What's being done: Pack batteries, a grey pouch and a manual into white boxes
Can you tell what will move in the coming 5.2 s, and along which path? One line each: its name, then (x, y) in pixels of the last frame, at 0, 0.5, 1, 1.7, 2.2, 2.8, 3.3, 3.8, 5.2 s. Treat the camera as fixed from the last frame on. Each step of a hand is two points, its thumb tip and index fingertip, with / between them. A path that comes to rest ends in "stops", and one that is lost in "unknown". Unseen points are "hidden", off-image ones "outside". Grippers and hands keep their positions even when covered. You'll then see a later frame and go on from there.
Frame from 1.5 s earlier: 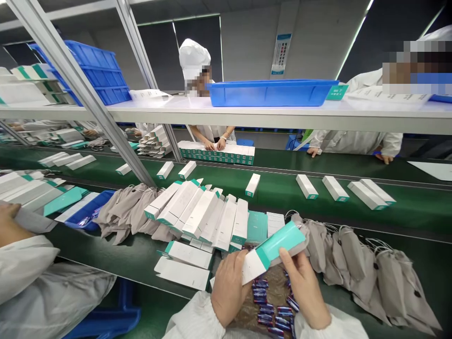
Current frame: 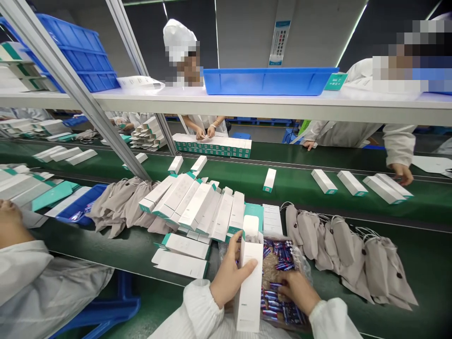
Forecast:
white box with teal ends: (250, 282) (253, 288) (250, 288) (255, 289) (257, 288) (275, 206) (246, 172) stops
blue batteries: (278, 285) (256, 245) hidden hidden hidden hidden hidden hidden hidden
teal user manual: (254, 213) (254, 213) (254, 213) (254, 213) (254, 213) (254, 213) (254, 213) (254, 213) (252, 271)
left hand: (255, 260)/(244, 234) (258, 269)/(248, 232) (256, 266)/(256, 244) (265, 270)/(256, 245) (266, 269)/(255, 249) (242, 262)/(242, 251) unknown
right hand: (283, 285)/(277, 285) (262, 243)/(261, 248) (275, 236)/(263, 231) (261, 251)/(257, 244) (267, 261)/(258, 254) (288, 202)/(288, 200) unknown

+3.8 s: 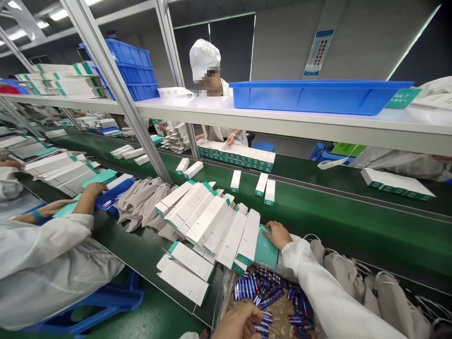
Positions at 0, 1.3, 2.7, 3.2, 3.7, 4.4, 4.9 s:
teal user manual: (266, 248) (260, 325) hidden hidden (259, 325) outside (281, 311)
white paper leaflet: (291, 259) (291, 259) (291, 259) (300, 280) (311, 306) (269, 333) (266, 306)
grey drawstring pouch: hidden (345, 301) (345, 301) (345, 301) (345, 301) (345, 301) outside
left hand: outside/(265, 324) (258, 326)/(265, 311) unknown
right hand: (263, 232)/(265, 228) (282, 317)/(278, 320) unknown

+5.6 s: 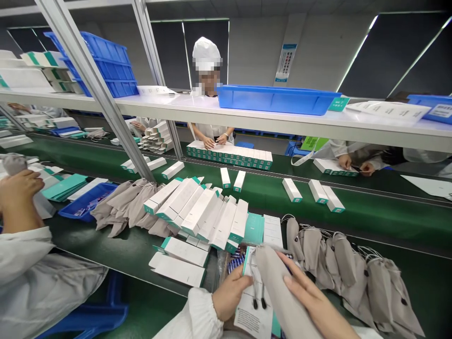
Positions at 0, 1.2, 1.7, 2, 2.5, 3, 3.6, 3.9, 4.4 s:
teal user manual: (249, 264) (261, 269) (271, 276) (271, 277) (304, 229) (280, 238) (270, 247) (266, 248) hidden
grey drawstring pouch: (282, 295) (271, 272) (280, 285) (278, 289) (311, 241) (293, 239) (282, 251) (273, 256) (265, 251)
white box with teal ends: (239, 219) (239, 219) (239, 219) (244, 210) (250, 264) (248, 265) (253, 273) (258, 281) (255, 286)
left hand: (258, 281)/(264, 269) (268, 290)/(264, 265) (254, 233)/(250, 211) (247, 222)/(238, 201) (256, 279)/(250, 255) (245, 275)/(248, 254) (251, 286)/(254, 260) (263, 295)/(258, 262) (265, 280)/(257, 254)
right hand: (284, 276)/(274, 254) (267, 299)/(264, 286) (282, 274)/(282, 263) (282, 274)/(281, 262) (315, 229)/(304, 223) (283, 243)/(282, 234) (277, 260)/(282, 243) (281, 253)/(273, 245) (270, 246)/(264, 243)

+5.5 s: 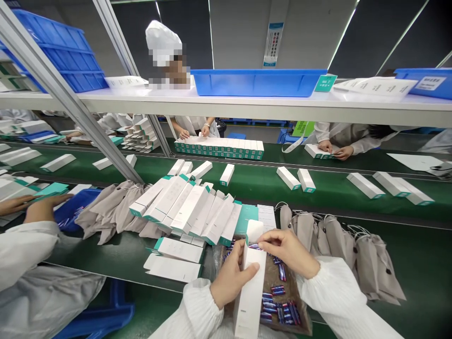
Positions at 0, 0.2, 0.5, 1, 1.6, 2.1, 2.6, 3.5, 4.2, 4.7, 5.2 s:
white box with teal ends: (251, 289) (251, 290) (248, 289) (264, 286) (264, 298) (264, 291) (262, 278) (299, 180) (299, 171) (309, 175) (309, 175)
teal user manual: (246, 218) (246, 218) (246, 218) (246, 218) (246, 218) (246, 218) (246, 218) (246, 218) (246, 218) (246, 218) (248, 208)
left hand: (261, 265)/(253, 244) (257, 267)/(247, 237) (253, 262)/(253, 250) (258, 264)/(253, 250) (264, 271)/(254, 246) (264, 268)/(254, 246) (267, 268)/(255, 245) (246, 256)/(243, 248) (245, 290)/(248, 280) (252, 294)/(256, 288) (239, 293)/(242, 285)
right hand: (257, 244)/(256, 247) (258, 245)/(259, 259) (271, 235)/(261, 232) (258, 241)/(249, 238) (263, 249)/(261, 247) (263, 255)/(256, 247) (265, 247)/(264, 250) (309, 192)/(307, 194) (284, 190)/(283, 190) (244, 213)/(245, 208) (257, 198)/(259, 202)

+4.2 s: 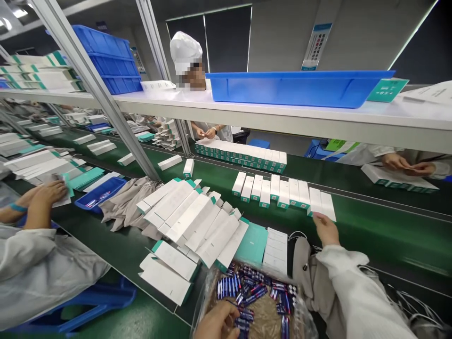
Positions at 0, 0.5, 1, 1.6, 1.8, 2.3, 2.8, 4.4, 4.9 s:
white box with teal ends: (328, 207) (343, 235) stops
teal user manual: (252, 243) (252, 243) (253, 234) (212, 328) (223, 331) (220, 329) (222, 329) (216, 313) (217, 335)
white paper leaflet: (276, 250) (276, 250) (276, 250) (276, 250) (276, 250) (276, 250) (287, 239) (221, 293) (258, 307)
left hand: (233, 336)/(239, 324) outside (224, 338)/(230, 330) (225, 312)/(235, 302) (224, 337)/(235, 323) (219, 332)/(230, 319) (225, 311)/(230, 304) (223, 278)/(236, 268) (245, 317)/(265, 306)
right hand: (304, 216)/(303, 216) (251, 233)/(253, 227) (269, 220)/(271, 225) (245, 338)/(236, 335) (273, 235)/(274, 228) (280, 236)/(279, 233) (307, 228)/(306, 229) unknown

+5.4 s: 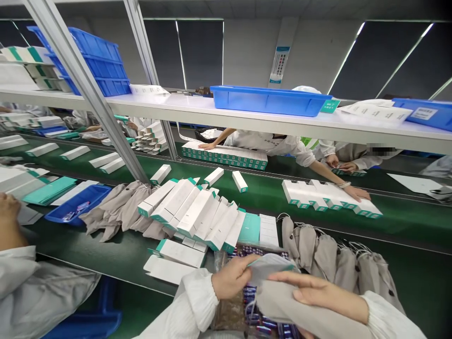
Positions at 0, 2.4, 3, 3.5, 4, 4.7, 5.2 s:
teal user manual: (268, 260) (273, 268) (290, 231) (290, 241) (294, 263) (274, 250) hidden
grey drawstring pouch: (300, 307) (282, 276) (294, 244) (307, 244) (304, 273) (285, 251) (273, 265)
white box with teal ends: (222, 226) (232, 217) (247, 265) (250, 267) (244, 274) (257, 281) (258, 301)
left hand: (254, 270)/(271, 261) (231, 232)/(226, 218) (242, 277)/(246, 256) (239, 279)/(246, 254) (232, 283)/(245, 260) (256, 301)/(259, 269) (271, 309)/(267, 273)
right hand: (297, 296)/(270, 278) (282, 271)/(283, 253) (298, 227)/(290, 220) (295, 244)/(293, 231) (294, 266)/(289, 252) (285, 260)/(292, 238) (272, 260)/(264, 268)

